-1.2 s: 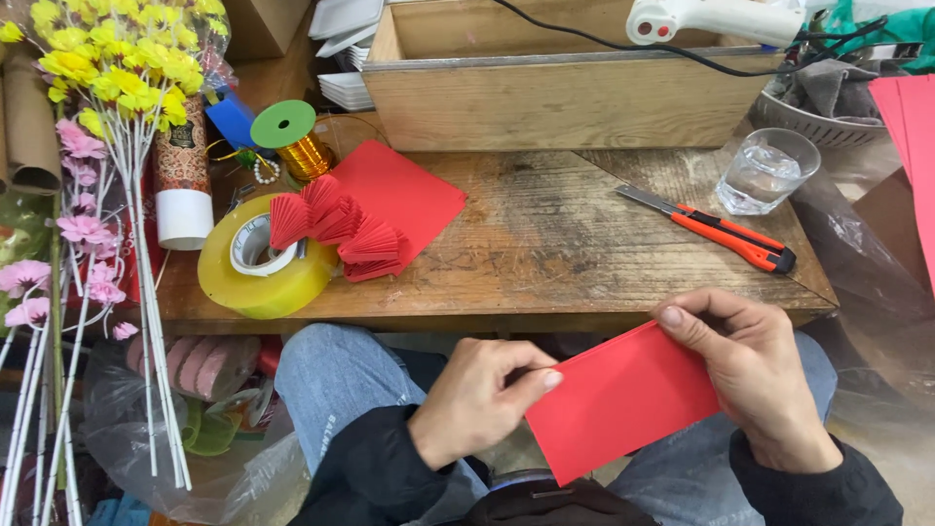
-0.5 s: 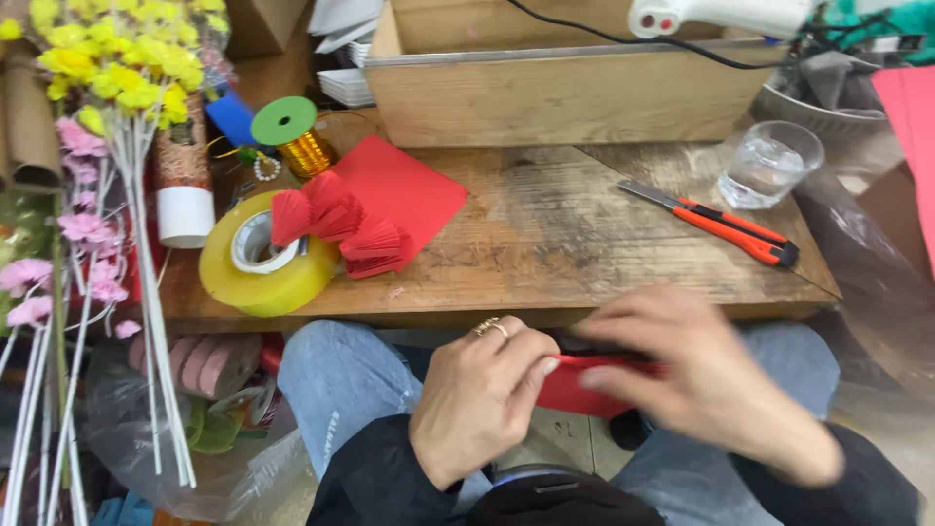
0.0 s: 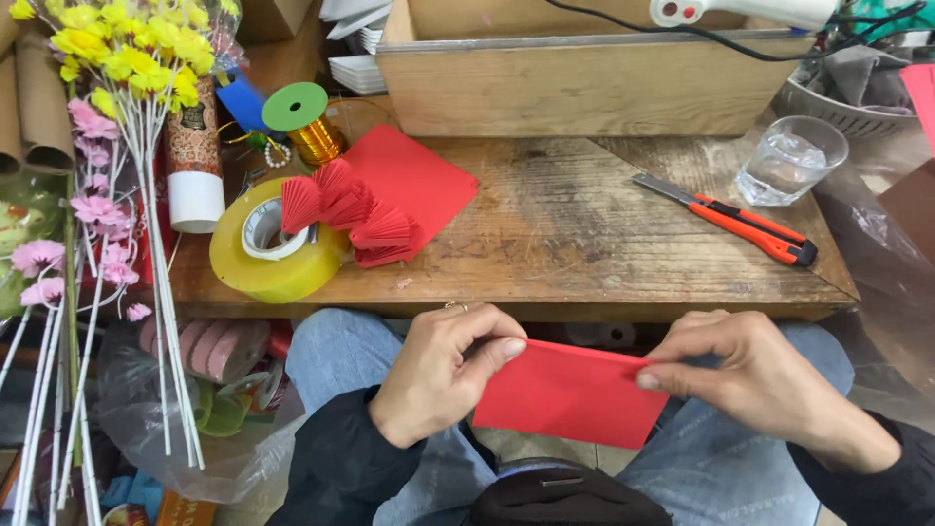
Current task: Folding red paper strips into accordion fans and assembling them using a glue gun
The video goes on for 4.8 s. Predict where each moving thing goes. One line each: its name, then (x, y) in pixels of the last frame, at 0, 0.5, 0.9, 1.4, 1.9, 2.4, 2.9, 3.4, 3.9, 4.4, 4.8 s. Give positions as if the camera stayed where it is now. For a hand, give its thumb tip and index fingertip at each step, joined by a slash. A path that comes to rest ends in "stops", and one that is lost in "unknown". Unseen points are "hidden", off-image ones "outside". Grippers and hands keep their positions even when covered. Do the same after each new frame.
red paper sheet with pleated edge: (570, 392) (594, 395) (604, 351) (552, 283) (569, 317) (587, 370) (590, 487) outside (577, 513) (587, 504) (593, 497)
left hand: (518, 342)/(518, 351) (505, 367)/(525, 365) (549, 352)/(548, 347) (545, 335)/(540, 325) (548, 379)/(549, 366) (546, 409)/(544, 394) (487, 436)/(518, 426) outside/(502, 464) (575, 466)/(577, 454) (585, 460)/(584, 460) (592, 452)/(568, 459)
right hand: (640, 380)/(634, 381) (673, 336)/(656, 332) (715, 318)/(709, 268) (598, 359)/(591, 345) (620, 365)/(636, 362) (623, 394)/(636, 394) (686, 431)/(643, 434) (727, 507)/outside (695, 448)/(646, 357) (637, 426)/(631, 396) (635, 410)/(634, 391)

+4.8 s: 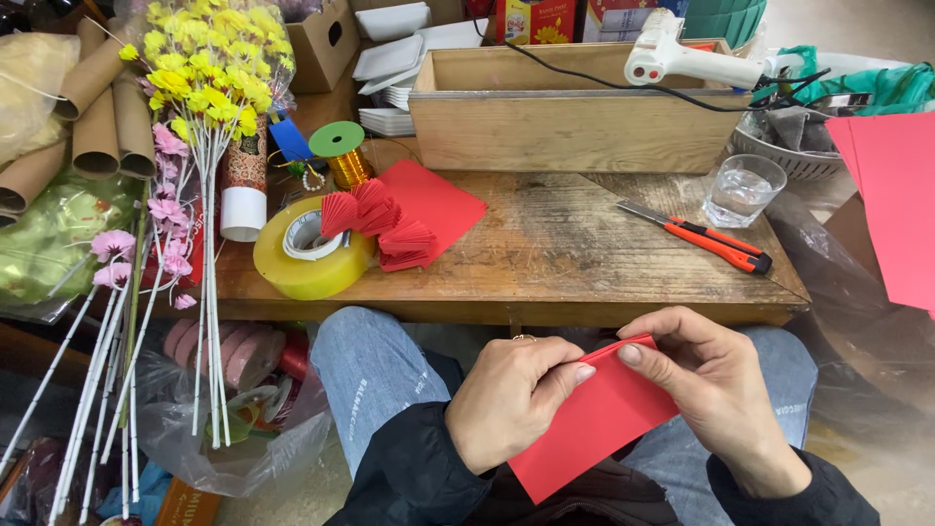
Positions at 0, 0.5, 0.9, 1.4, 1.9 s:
red paper sheet with pleated edge: (592, 416) (595, 413) (603, 415) (630, 376) (728, 330)
left hand: (590, 366)/(572, 382) (595, 363)/(586, 369) (612, 358)/(601, 362) (564, 366)/(560, 371) (535, 333)/(537, 304)
right hand: (624, 352)/(623, 340) (630, 341)/(618, 341) (635, 338)/(628, 338) (687, 313)/(682, 307) (840, 284)/(843, 283)

